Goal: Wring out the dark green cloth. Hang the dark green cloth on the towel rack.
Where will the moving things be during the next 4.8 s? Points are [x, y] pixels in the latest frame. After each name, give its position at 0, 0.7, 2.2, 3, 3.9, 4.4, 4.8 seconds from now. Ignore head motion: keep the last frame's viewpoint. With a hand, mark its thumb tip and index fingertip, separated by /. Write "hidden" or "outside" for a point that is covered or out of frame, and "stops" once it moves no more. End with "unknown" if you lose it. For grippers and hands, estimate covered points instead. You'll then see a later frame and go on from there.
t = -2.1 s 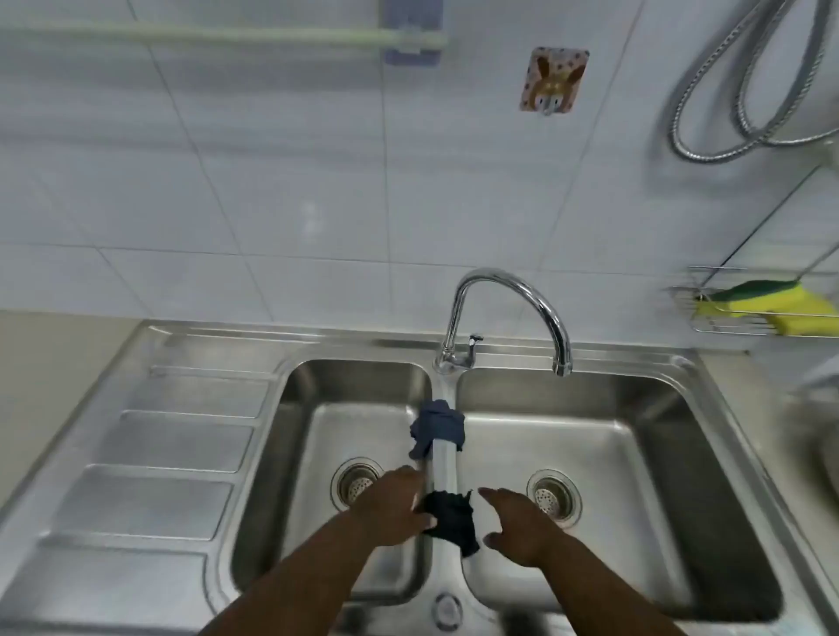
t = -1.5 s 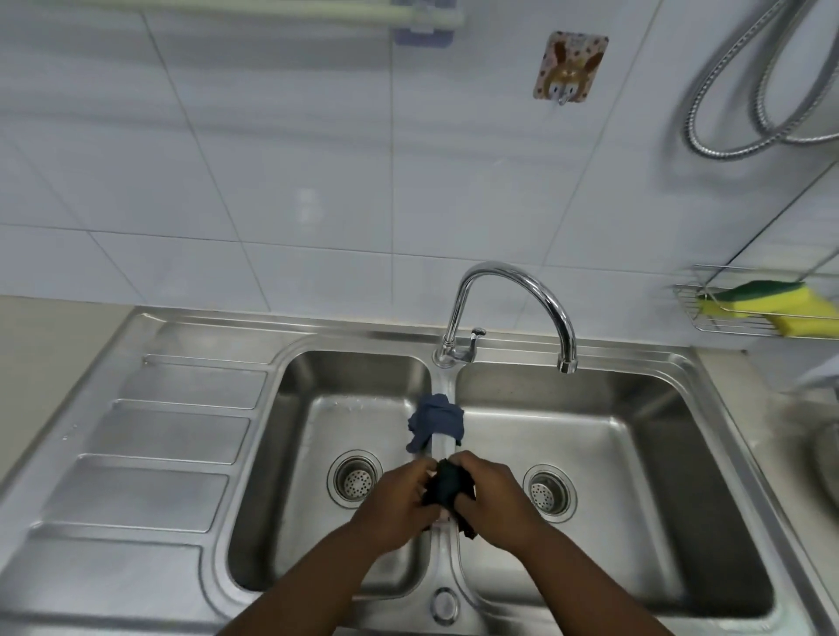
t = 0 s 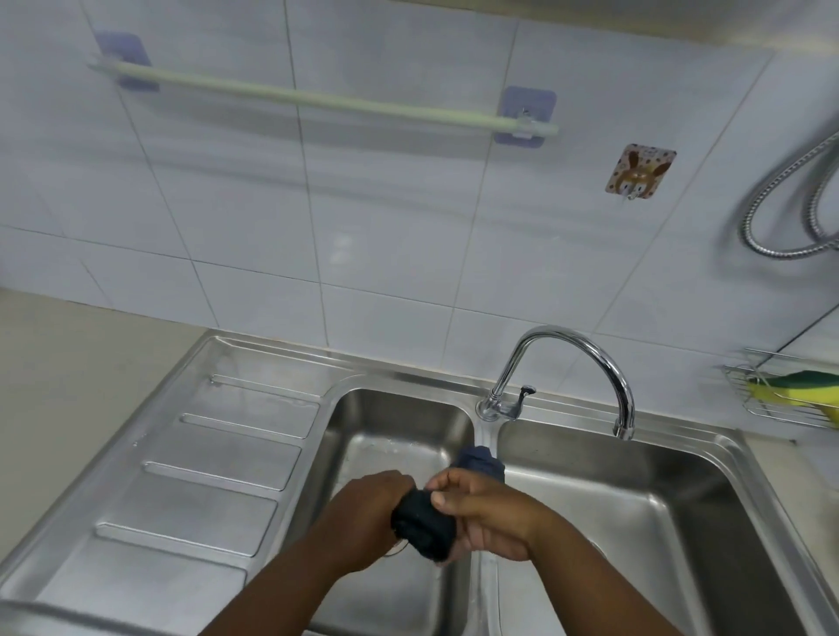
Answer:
dark green cloth: [423, 523] [410, 540] [414, 550] [444, 477] [424, 498] [445, 549] [456, 487]
left hand: [411, 516]/[414, 506] [398, 574]/[400, 554] [422, 586]/[419, 570] [347, 472]/[349, 475] [444, 402]/[459, 415] [466, 498]/[463, 446] [396, 507]/[398, 514]
right hand: [424, 511]/[423, 500] [416, 598]/[423, 564] [416, 576]/[416, 525] [498, 491]/[496, 500] [459, 434]/[449, 435] [466, 452]/[450, 449] [488, 418]/[488, 423]

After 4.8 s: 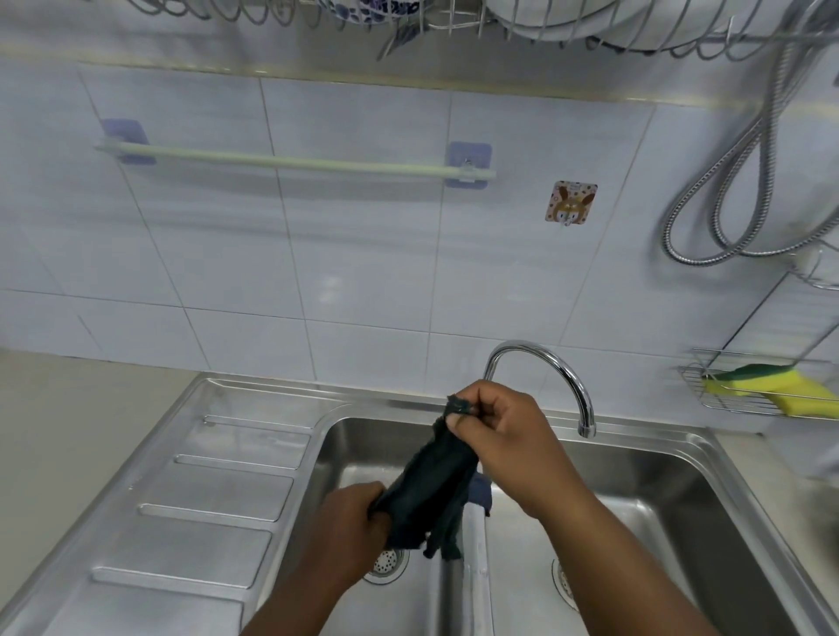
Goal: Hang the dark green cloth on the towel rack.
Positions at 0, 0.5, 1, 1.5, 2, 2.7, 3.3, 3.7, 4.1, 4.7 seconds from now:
dark green cloth: [430, 485] [370, 487] [385, 521] [353, 421] [315, 252] [315, 219] [316, 227] [328, 231] [328, 227] [282, 220]
left hand: [380, 514]/[383, 521] [313, 457]/[324, 453] [275, 527]/[287, 536] [213, 391]/[222, 395] [143, 126]/[148, 116] [230, 157]/[223, 132] [232, 142]/[209, 156] [247, 169]/[236, 158] [247, 175]/[233, 156] [194, 173]/[173, 145]
right hand: [449, 417]/[448, 420] [488, 426]/[478, 424] [494, 481]/[489, 486] [463, 367]/[458, 366] [434, 132]/[423, 119] [375, 189]/[357, 138] [358, 126]/[383, 136] [352, 143]/[368, 134] [352, 166]/[368, 157] [317, 193]/[324, 163]

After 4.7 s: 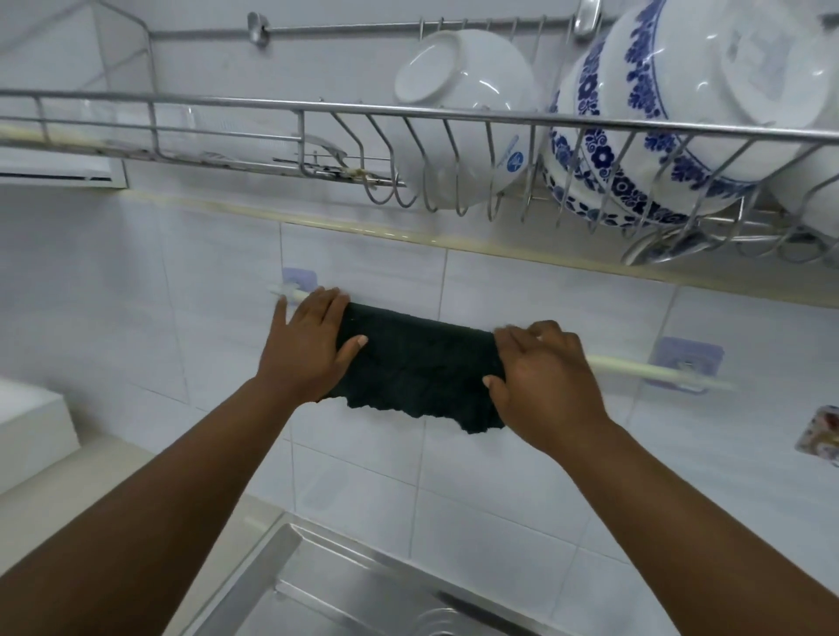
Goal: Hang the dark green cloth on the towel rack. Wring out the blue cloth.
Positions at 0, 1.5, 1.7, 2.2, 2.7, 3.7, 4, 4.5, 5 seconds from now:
dark green cloth: [416, 367] [372, 343] stops
left hand: [359, 333]/[343, 299] outside outside outside outside outside outside outside outside
right hand: [491, 376]/[501, 340] outside outside outside outside outside outside outside outside

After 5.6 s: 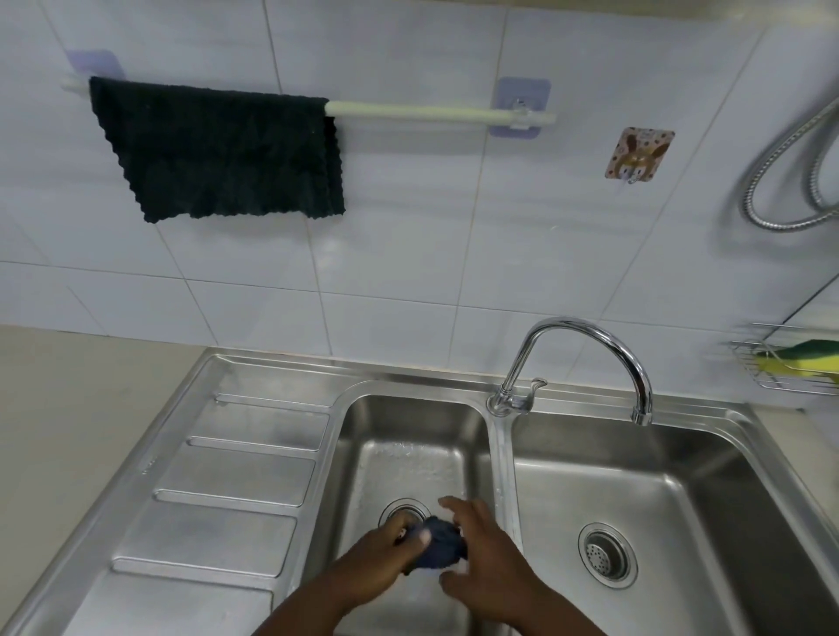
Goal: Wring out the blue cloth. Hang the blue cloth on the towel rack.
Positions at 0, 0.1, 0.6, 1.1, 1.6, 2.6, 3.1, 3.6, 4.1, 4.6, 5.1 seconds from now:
blue cloth: [437, 543] [437, 539] [457, 556] [428, 547] [443, 537] [445, 526] [426, 520] [449, 405] [408, 492] [405, 539] [413, 459]
left hand: [429, 536]/[427, 537] [421, 522]/[421, 531] [440, 546]/[436, 490] [439, 518]/[429, 508] [414, 546]/[389, 520] [356, 504]/[357, 488] [348, 479]/[353, 495] [297, 388]/[316, 377] [289, 391]/[303, 386] [308, 446]/[313, 454] [313, 478]/[321, 495]
right hand: [438, 575]/[433, 503] [455, 553]/[442, 511] [458, 510]/[435, 516] [467, 504]/[456, 507] [489, 510]/[482, 509] [515, 478]/[506, 489] [550, 486]/[539, 492] [569, 390]/[559, 371] [537, 399]/[521, 392] [523, 450]/[508, 454] [520, 488]/[503, 498]

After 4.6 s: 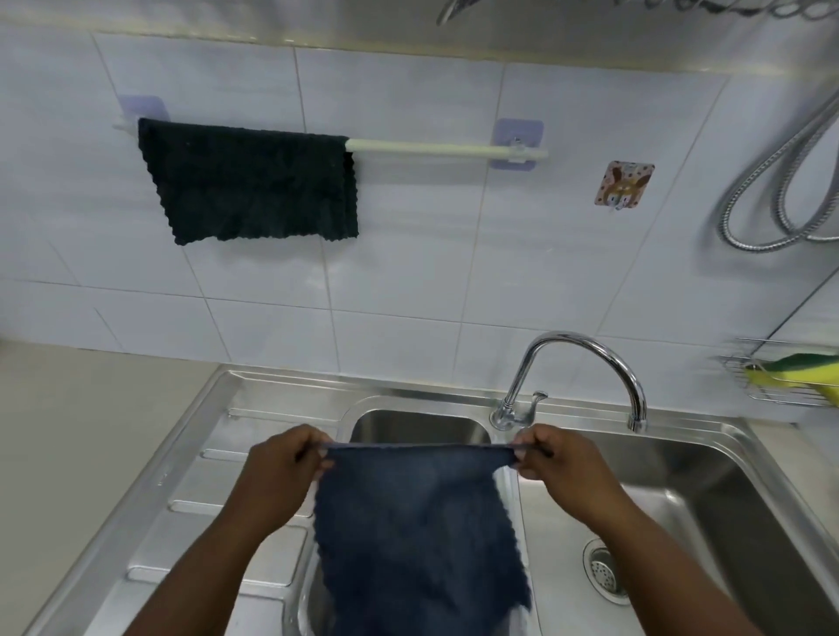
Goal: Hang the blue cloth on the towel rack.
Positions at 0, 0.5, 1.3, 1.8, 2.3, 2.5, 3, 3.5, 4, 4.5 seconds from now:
blue cloth: [417, 538] [423, 463] [403, 364] [409, 175] [399, 186] [400, 203] [402, 198] [403, 194] stops
left hand: [325, 450]/[330, 456] [328, 482]/[337, 495] [288, 308]/[300, 311] [262, 60]/[278, 58] [308, 113]/[318, 98] [315, 118]/[307, 119] [343, 127]/[326, 154] [340, 141]/[327, 140] [339, 152]/[323, 137] [314, 162]/[312, 138]
right hand: [526, 454]/[512, 457] [524, 491]/[509, 500] [542, 303]/[537, 300] [548, 91]/[544, 75] [475, 164]/[481, 143] [491, 149]/[494, 116] [475, 140]/[476, 130] [476, 159]/[470, 141] [481, 168]/[470, 132] [501, 159]/[494, 154]

